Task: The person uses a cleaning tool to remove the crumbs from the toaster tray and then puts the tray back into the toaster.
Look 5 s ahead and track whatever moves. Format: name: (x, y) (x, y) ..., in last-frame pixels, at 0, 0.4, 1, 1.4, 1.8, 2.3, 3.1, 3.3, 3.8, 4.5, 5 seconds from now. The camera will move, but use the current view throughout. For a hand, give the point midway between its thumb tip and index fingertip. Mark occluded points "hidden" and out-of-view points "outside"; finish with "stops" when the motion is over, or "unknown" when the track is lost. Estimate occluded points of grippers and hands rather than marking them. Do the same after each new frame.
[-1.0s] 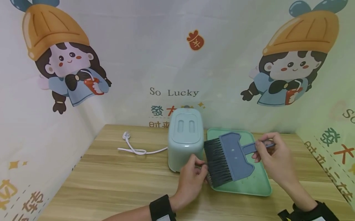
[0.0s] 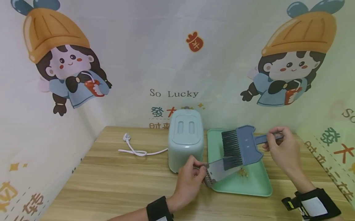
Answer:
blue hand brush: (248, 145) (262, 139) (260, 143) (253, 156) (255, 142) (246, 155) (260, 149) (269, 159) (296, 145) (295, 154) (294, 158)
right hand: (260, 131) (274, 129) (272, 135) (265, 142) (269, 132) (259, 140) (273, 137) (283, 146) (307, 149) (295, 157) (298, 160)

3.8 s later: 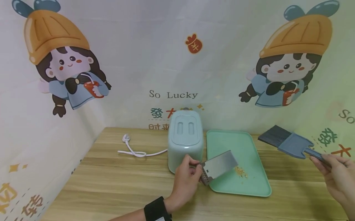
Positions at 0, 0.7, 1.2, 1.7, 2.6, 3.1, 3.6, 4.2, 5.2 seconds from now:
blue hand brush: (294, 145) (293, 154) (292, 158) (287, 161) (285, 162) stops
metal toaster crumb tray: (219, 166) (219, 166) (218, 166) (219, 166) (219, 166) (219, 159) (217, 151) (221, 153) (192, 199)
left hand: (195, 161) (194, 161) (194, 161) (195, 161) (194, 161) (193, 158) (194, 154) (180, 135) (177, 123)
right hand: (305, 150) (293, 157) (296, 160) (286, 167) (281, 175) (259, 161) (209, 159) (212, 167) (193, 214)

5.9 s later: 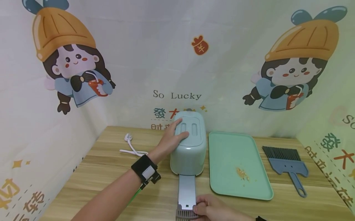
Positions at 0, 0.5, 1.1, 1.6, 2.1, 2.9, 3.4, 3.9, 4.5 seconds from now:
metal toaster crumb tray: (187, 195) (186, 190) (186, 185) (186, 183) (186, 182) (187, 182) (187, 180) (187, 178) hidden
right hand: (186, 202) (185, 191) (186, 181) (187, 177) (189, 176) (195, 165) (194, 163) (193, 161) unknown

